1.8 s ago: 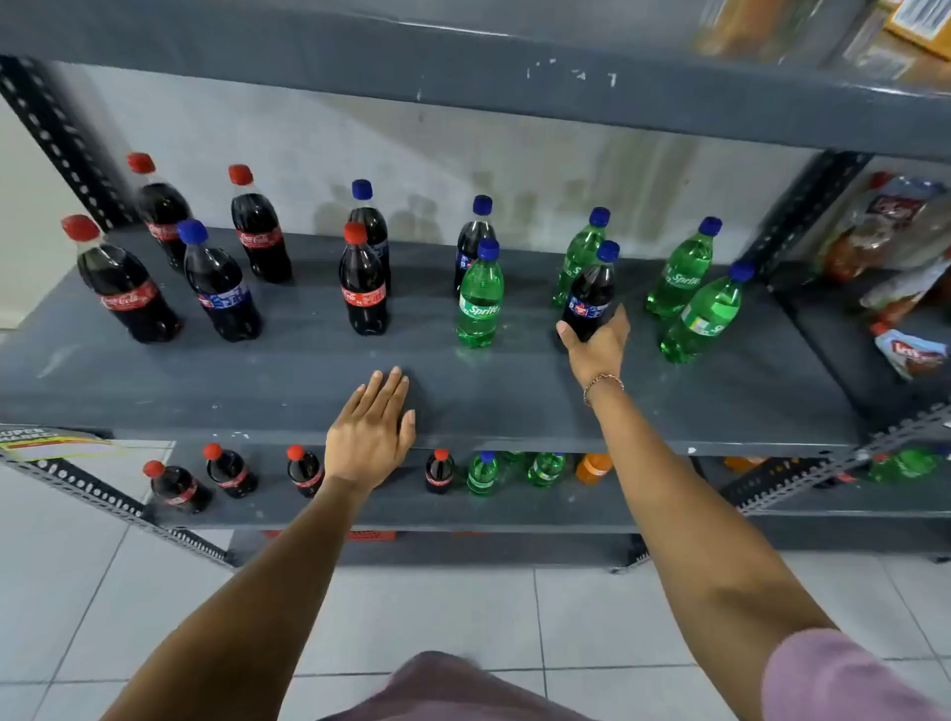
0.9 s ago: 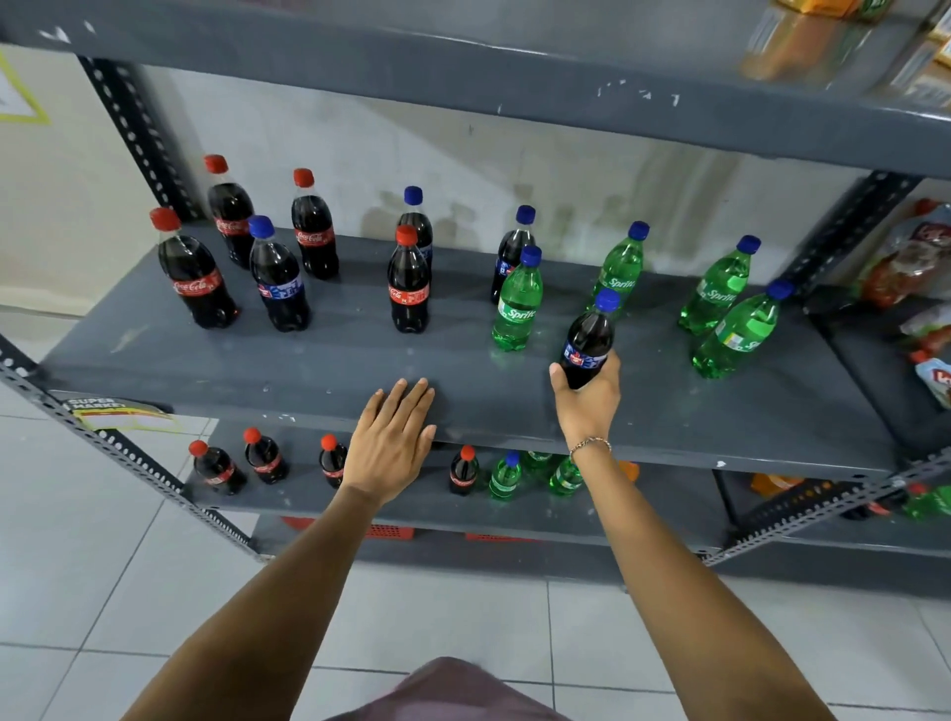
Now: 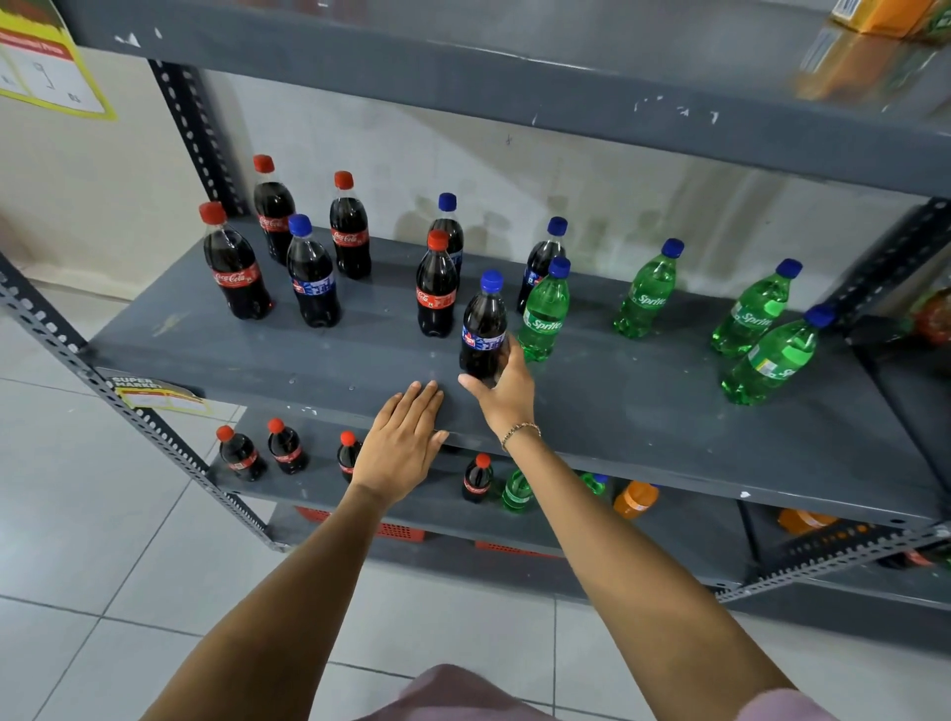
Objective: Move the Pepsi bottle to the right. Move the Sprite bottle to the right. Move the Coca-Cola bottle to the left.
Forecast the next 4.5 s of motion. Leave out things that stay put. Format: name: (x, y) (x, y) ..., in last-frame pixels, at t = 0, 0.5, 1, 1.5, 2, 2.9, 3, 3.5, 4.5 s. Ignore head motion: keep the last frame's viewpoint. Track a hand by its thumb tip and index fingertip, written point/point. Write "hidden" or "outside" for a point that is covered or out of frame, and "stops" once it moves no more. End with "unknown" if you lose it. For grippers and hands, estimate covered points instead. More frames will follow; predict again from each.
Pepsi bottle with blue cap: (483, 327) (482, 328) (482, 328) (482, 328) (482, 328) (496, 325) (515, 323) (544, 313) (550, 313)
green Sprite bottle: (545, 312) (544, 316) (577, 328) (652, 337) (660, 337) stops
left hand: (442, 425)/(428, 398) (442, 424)/(428, 399) (440, 423)/(426, 399) (442, 424)/(428, 397) (443, 424)/(429, 396) (442, 425)/(430, 396) (442, 425)/(429, 396) (440, 426)/(428, 397) (357, 407)/(346, 379)
right hand: (465, 376)/(500, 342) (524, 351)/(555, 328) (557, 359)/(582, 341) (625, 367)/(655, 354) (623, 383)/(655, 373) (488, 369)/(503, 344) (503, 367)/(517, 344) (531, 356)/(544, 330) (484, 366)/(475, 351)

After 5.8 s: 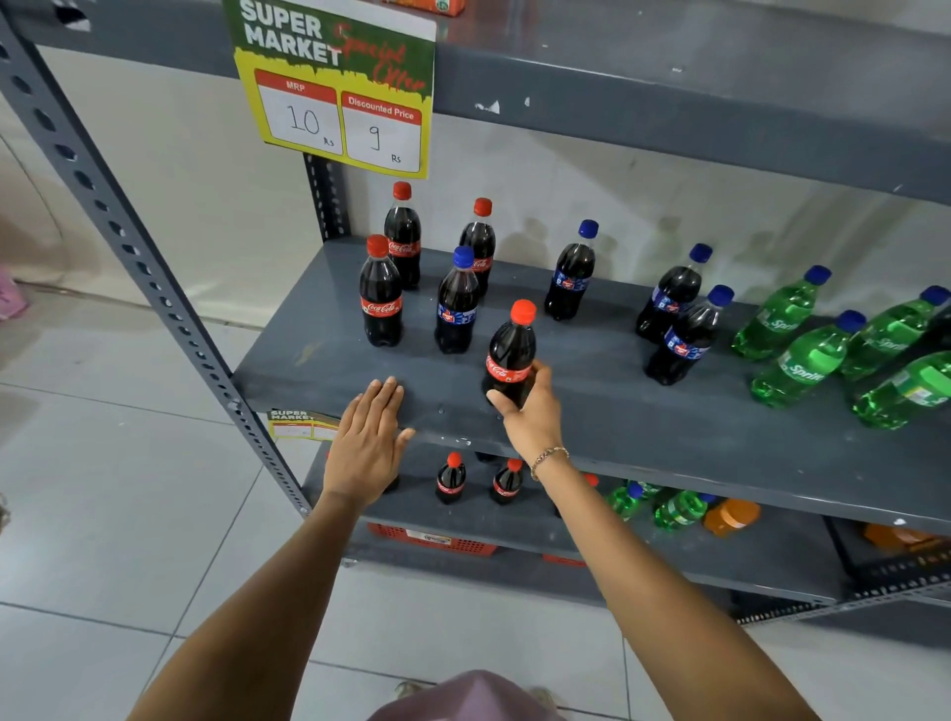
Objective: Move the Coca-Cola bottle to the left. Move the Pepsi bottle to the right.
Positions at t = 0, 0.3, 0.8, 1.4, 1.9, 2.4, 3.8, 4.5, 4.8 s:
Coca-Cola bottle with red cap: (510, 357) (459, 347) (421, 332) (421, 332) (421, 332) (421, 332) (465, 309) (471, 301) (471, 303)
Pepsi bottle with blue cap: (456, 303) (456, 303) (456, 303) (460, 299) (513, 312) (574, 315) stops
right hand: (493, 394)/(521, 366) (441, 385)/(469, 356) (429, 386)/(449, 355) (443, 346)/(466, 317) (502, 352)/(522, 328) (554, 352)/(575, 328) (450, 348)/(469, 325) (457, 339)/(476, 315) (457, 343)/(475, 320)

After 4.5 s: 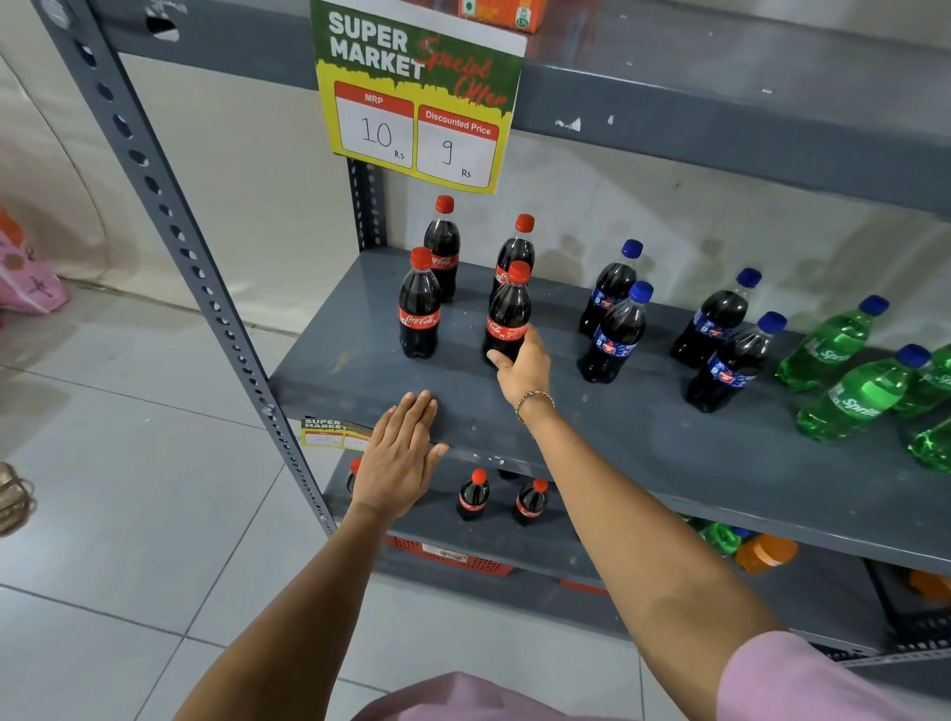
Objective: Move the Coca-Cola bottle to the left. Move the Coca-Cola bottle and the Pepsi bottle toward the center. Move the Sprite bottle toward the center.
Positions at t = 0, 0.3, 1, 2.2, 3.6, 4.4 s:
left hand: (441, 437)/(424, 406) (439, 439)/(424, 405) (506, 366)/(462, 310) (566, 393)/(550, 375) (619, 386)/(588, 371) (732, 396)/(695, 371)
right hand: (491, 354)/(511, 330) (492, 358)/(510, 335) (593, 385)/(634, 372) (661, 394)/(666, 388) (709, 394)/(737, 374) (825, 429)/(859, 409)

